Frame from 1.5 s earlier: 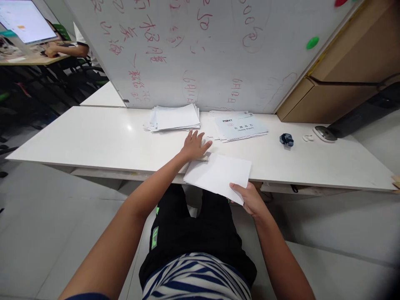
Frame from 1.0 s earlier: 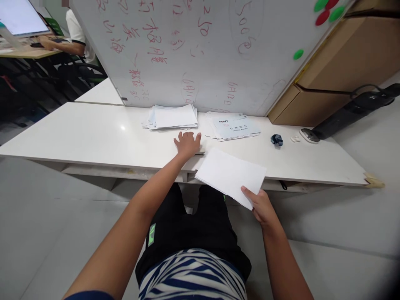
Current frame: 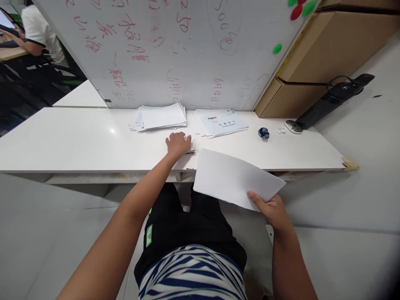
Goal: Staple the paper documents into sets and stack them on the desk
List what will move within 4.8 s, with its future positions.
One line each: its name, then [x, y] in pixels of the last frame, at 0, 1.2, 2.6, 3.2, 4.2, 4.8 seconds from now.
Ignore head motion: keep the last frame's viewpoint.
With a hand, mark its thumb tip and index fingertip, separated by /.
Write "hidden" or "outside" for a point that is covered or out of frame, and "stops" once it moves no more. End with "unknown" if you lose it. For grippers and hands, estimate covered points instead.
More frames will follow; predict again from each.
beige stapler: [189, 151] hidden [183, 139] stops
blank white paper set: [234, 178] [162, 117] stops
left hand: [189, 136]/[185, 136] [192, 138]/[189, 135] [226, 131]/[214, 126] [225, 130]/[214, 121] [220, 124]/[216, 119] [211, 125]/[212, 127]
right hand: [249, 193]/[249, 187] [187, 120]/[188, 111] [223, 128]/[223, 126] [218, 131]/[221, 125] [221, 126]/[220, 128] [216, 129]/[215, 127]

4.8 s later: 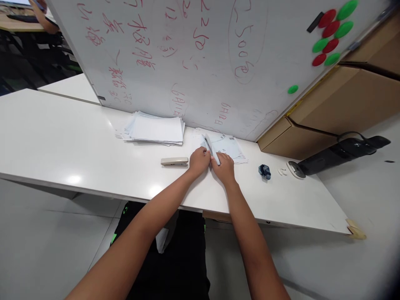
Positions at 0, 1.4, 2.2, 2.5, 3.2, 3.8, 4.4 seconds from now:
PONY testing report set with title cover: [216, 148] [217, 147] [180, 208] [175, 187] [182, 202] [190, 204] [209, 202]
left hand: [209, 151]/[209, 153] [213, 152]/[209, 149] [143, 205]/[153, 194] [153, 190]/[158, 176] [160, 200]/[164, 191] [172, 196]/[172, 184] [173, 153]/[176, 153]
right hand: [213, 157]/[213, 154] [222, 158]/[222, 149] [212, 204]/[213, 191] [198, 192]/[196, 184] [194, 210]/[195, 196] [210, 208]/[209, 198] [233, 213]/[231, 202]

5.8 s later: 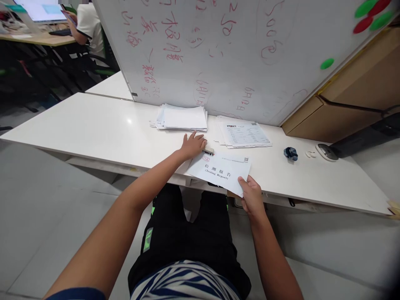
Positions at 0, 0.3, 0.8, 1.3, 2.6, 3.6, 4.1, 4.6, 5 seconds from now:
beige stapler: [205, 150] [205, 148] [206, 148] [203, 150] [203, 144] [203, 135] stops
PONY testing report set with title cover: [220, 171] [220, 172] [243, 182] [240, 186] [181, 112] [183, 115] stops
PONY printed table form set: [246, 134] [246, 134] [246, 134] [246, 134] [246, 134] [249, 132] [251, 131] [244, 129] [252, 127]
left hand: [205, 142]/[206, 143] [203, 140]/[205, 141] [207, 140]/[205, 141] [208, 142]/[205, 143] [209, 149]/[203, 147] [208, 138]/[201, 138] [207, 136]/[204, 129] [238, 127]/[238, 131] [235, 128]/[231, 128]
right hand: [238, 176]/[237, 171] [239, 177]/[238, 172] [269, 193]/[266, 184] [269, 197]/[266, 186] [195, 112]/[198, 111] [232, 141]/[235, 137] [244, 138]/[243, 135] [232, 140]/[229, 134] [249, 130]/[255, 125]

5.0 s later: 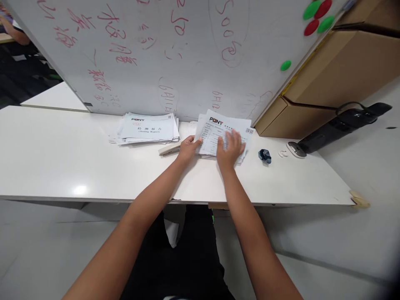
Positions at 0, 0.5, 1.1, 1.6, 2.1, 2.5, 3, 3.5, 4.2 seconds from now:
beige stapler: [170, 150] [170, 150] [170, 150] [170, 150] [170, 150] [170, 150] [170, 150] [171, 150] [144, 185]
PONY printed table form set: [224, 136] [223, 137] [225, 136] [222, 139] [236, 130] [235, 131] [231, 131] [221, 135] [191, 209]
left hand: [205, 138]/[201, 138] [198, 134]/[196, 131] [198, 135]/[196, 136] [200, 134]/[201, 138] unknown
right hand: [221, 139]/[226, 132] [247, 140]/[246, 142] [253, 139]/[248, 142] [250, 139]/[248, 144] [257, 145]/[258, 142] [255, 147]/[256, 144] [253, 144]/[254, 141] [248, 139]/[245, 137] [220, 203]/[219, 198]

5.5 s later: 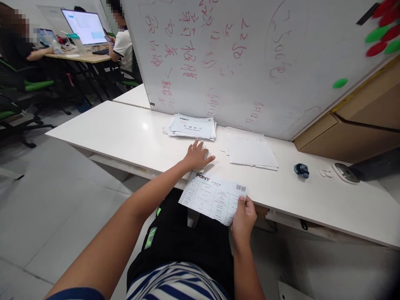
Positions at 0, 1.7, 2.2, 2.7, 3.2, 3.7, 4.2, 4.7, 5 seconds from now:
beige stapler: [199, 165] [200, 167] [198, 161] [202, 151] [201, 150] [201, 151] [200, 151] [194, 151] [194, 151]
PONY printed table form set: [213, 197] [223, 134] [193, 126] stops
blank white paper set: [251, 151] [251, 151] [251, 151] [251, 151] [251, 151] [252, 152] [249, 156] [237, 176] [240, 185]
left hand: [215, 157]/[208, 153] [206, 152]/[200, 149] [204, 145]/[203, 143] [207, 137]/[204, 139] [206, 136]/[203, 139] [206, 136]/[203, 139] [207, 130]/[204, 139] [222, 184]/[223, 171] [211, 190]/[223, 188]
right hand: [240, 198]/[240, 192] [231, 128]/[230, 131] [225, 126]/[228, 117] [229, 157]/[238, 148] [228, 157]/[236, 148] [239, 154]/[241, 149] [235, 160]/[235, 152] [227, 183]/[225, 174] [237, 209]/[234, 196]

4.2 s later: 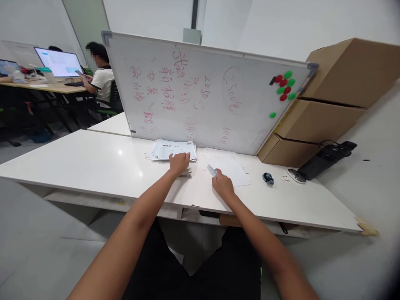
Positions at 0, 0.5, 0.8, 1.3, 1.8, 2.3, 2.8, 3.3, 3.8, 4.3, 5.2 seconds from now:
beige stapler: [184, 172] [180, 173] [180, 173] [180, 173] [180, 173] [180, 173] [180, 173] [180, 173] [185, 178] [187, 183] [189, 183]
blank white paper set: [227, 172] [221, 192] [224, 200] [220, 218] [214, 198] [213, 190] [210, 188] [210, 188] [217, 207] [211, 207] [214, 209]
left hand: [189, 153]/[187, 161] [209, 201]/[208, 189] [200, 210]/[210, 205] [189, 224]/[189, 204] [190, 194]/[184, 195] [191, 188]/[190, 187] [196, 187]/[196, 185] [195, 185]/[196, 182] [186, 174]/[184, 177] [193, 169]/[191, 172] [195, 172]/[192, 168]
right hand: [217, 177]/[216, 170] [213, 200]/[210, 192] [226, 225]/[222, 212] [241, 220]/[239, 214] [238, 204]/[229, 200] [232, 195]/[230, 193] [221, 191]/[221, 187] [224, 196]/[223, 195] [228, 216]/[230, 216] [222, 216]/[224, 218] [224, 215]/[227, 215]

